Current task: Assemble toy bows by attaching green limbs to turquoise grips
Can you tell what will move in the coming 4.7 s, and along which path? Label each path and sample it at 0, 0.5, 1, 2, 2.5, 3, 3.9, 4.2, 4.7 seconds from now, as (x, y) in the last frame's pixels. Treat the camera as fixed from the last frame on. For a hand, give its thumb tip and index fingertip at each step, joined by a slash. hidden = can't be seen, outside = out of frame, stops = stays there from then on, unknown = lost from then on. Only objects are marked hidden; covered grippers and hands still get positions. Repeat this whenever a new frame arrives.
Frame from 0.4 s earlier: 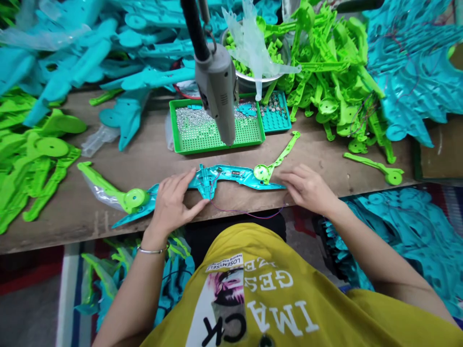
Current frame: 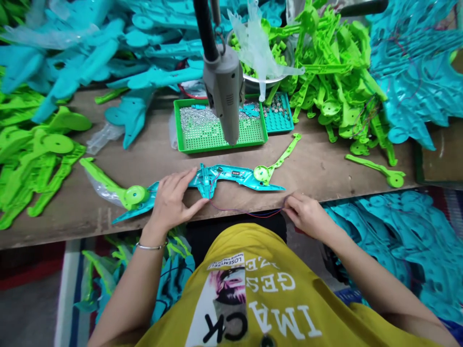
green limb half with open channel: (279, 162) (279, 162) (279, 162) (272, 162) (270, 166) (272, 167) (271, 177) stops
thin red wire: (255, 215) (249, 222) (254, 197) (269, 155) (260, 156) (257, 156) (256, 169) (258, 171) (257, 173)
turquoise bow grip: (206, 180) (196, 182) (196, 181) (196, 181) (196, 181) (195, 183) (195, 187) stops
left hand: (205, 198)/(198, 170) (195, 200)/(185, 172) (260, 199)/(259, 192) (272, 172)/(269, 156) (267, 155)/(271, 154) (267, 182)/(271, 177) (276, 206)/(275, 183) stops
right hand: (286, 207)/(287, 212) (278, 211)/(278, 216) (272, 202)/(274, 203) (271, 159)/(274, 155) (269, 163)/(271, 148) (270, 167)/(272, 152) (273, 173)/(267, 168) stops

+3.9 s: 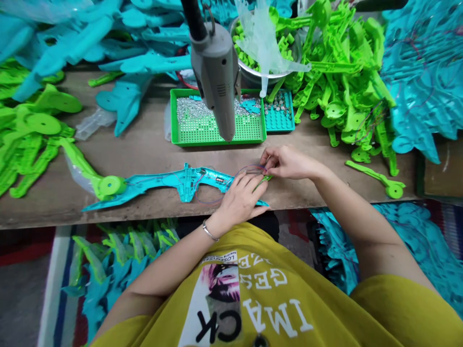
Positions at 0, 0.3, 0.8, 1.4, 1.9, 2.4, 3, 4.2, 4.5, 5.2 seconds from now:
green limb half with open channel: (267, 177) (266, 179) (265, 179) (267, 176) (265, 178) (267, 177) (268, 175) (277, 167) stops
thin red wire: (252, 168) (253, 171) (252, 172) (253, 172) (260, 180) (252, 179) (265, 171) hidden hidden hidden
left hand: (269, 207)/(270, 184) (269, 207)/(272, 185) (268, 207)/(272, 183) (267, 207)/(270, 179) (271, 220)/(273, 212) (246, 197)/(251, 192) (258, 185)/(261, 181) (259, 186)/(266, 185) (265, 187)/(267, 188) (268, 186)/(268, 186)
right hand: (269, 174)/(263, 168) (270, 173)/(261, 170) (269, 173)/(263, 171) (277, 172)/(265, 167) (272, 177)/(262, 169) (266, 183)/(261, 168) (270, 175)/(270, 165) (286, 167)/(285, 162) (286, 165)/(284, 159) (289, 162)/(285, 161)

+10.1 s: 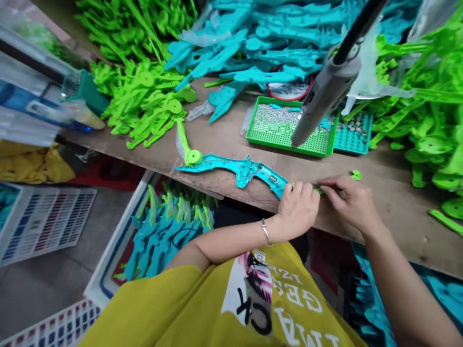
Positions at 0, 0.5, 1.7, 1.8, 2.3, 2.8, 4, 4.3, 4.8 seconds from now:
green limb half with open channel: (320, 190) (318, 190) (310, 191) (310, 191) (311, 191) (310, 191) (311, 191) (307, 192) (306, 192)
thin red wire: hidden (311, 189) (306, 186) (306, 186) (310, 188) (309, 188) (301, 185) (299, 184) (295, 189)
left hand: (317, 203)/(312, 200) (305, 200)/(303, 198) (309, 201)/(304, 205) (307, 199)/(303, 203) (299, 184)/(297, 186) (300, 187)/(298, 188) (291, 186)/(290, 190) (293, 184)/(292, 187) (288, 186)/(287, 190)
right hand: (325, 187)/(319, 186) (324, 183)/(319, 184) (317, 186)/(319, 187) (317, 186)/(319, 188) (319, 187)/(321, 188) (317, 187)/(320, 187) (311, 189)/(313, 189) (312, 189)/(302, 187) (313, 189)/(300, 190)

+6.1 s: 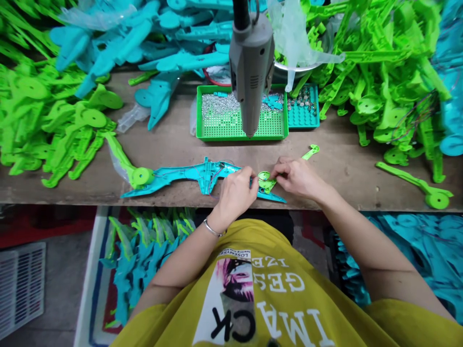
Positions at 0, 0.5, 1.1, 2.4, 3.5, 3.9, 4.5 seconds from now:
green limb half with open channel: (272, 180) (273, 180) (273, 182) (274, 182) (268, 180) (279, 171) (279, 171)
turquoise bow grip: (207, 175) (208, 175) (207, 176) (205, 171) (200, 173) (198, 180) (195, 180)
left hand: (255, 178)/(255, 181) (252, 176)/(252, 178) (251, 176)/(250, 179) (243, 173)/(245, 176) (237, 169)/(238, 163) (236, 166)/(238, 157) (229, 172)/(236, 170)
right hand: (279, 176)/(271, 180) (279, 177)/(266, 181) (274, 184)/(261, 179) (274, 185)/(251, 176) (272, 182)/(251, 169) (287, 164)/(273, 154) (307, 128)/(298, 127)

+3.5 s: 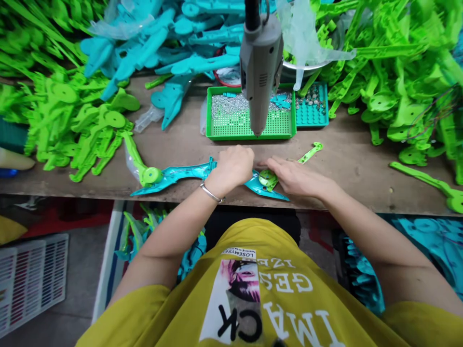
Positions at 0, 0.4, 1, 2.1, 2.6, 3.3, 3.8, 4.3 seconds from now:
green limb half with open channel: (275, 177) (286, 168) (286, 168) (286, 168) (286, 168) (290, 166) (292, 167) (286, 171)
green limb cover with round end: (433, 182) (433, 182) (433, 182) (433, 182) (433, 182) (433, 182) (433, 182) (449, 195)
clear plastic limb insert: hidden hidden hidden (301, 171) (293, 173) (290, 175) (294, 174) (291, 176)
left hand: (244, 167)/(246, 161) (243, 164)/(246, 155) (236, 169)/(244, 168) (242, 168)/(248, 170) (241, 168)/(248, 170) (258, 176)/(282, 173) (257, 172)/(287, 166) (249, 170)/(263, 158)
right hand: (279, 181)/(258, 168) (294, 162)/(281, 152) (315, 126)/(307, 125) (318, 164)/(321, 158) (304, 164)/(311, 161) (295, 162)/(308, 163) (317, 147)/(322, 159) (388, 169)/(383, 159)

